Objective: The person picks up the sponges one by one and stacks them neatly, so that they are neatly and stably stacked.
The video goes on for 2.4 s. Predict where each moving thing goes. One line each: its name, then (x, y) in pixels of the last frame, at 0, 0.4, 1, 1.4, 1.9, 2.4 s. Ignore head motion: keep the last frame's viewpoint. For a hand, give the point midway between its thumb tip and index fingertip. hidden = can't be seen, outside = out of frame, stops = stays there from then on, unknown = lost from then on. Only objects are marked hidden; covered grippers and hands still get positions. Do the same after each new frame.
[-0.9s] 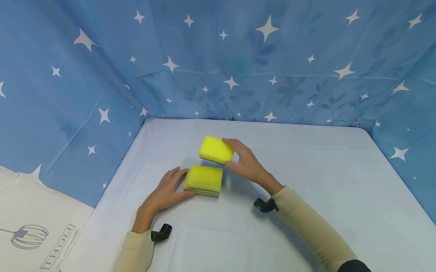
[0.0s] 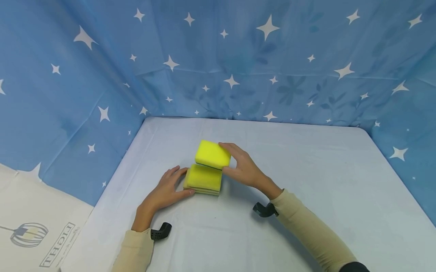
yellow sponge: (213, 155) (211, 157) (208, 163) (207, 166) (205, 170) (204, 172)
right hand: (225, 155) (223, 157) (221, 162) (219, 166) (217, 169) (216, 171)

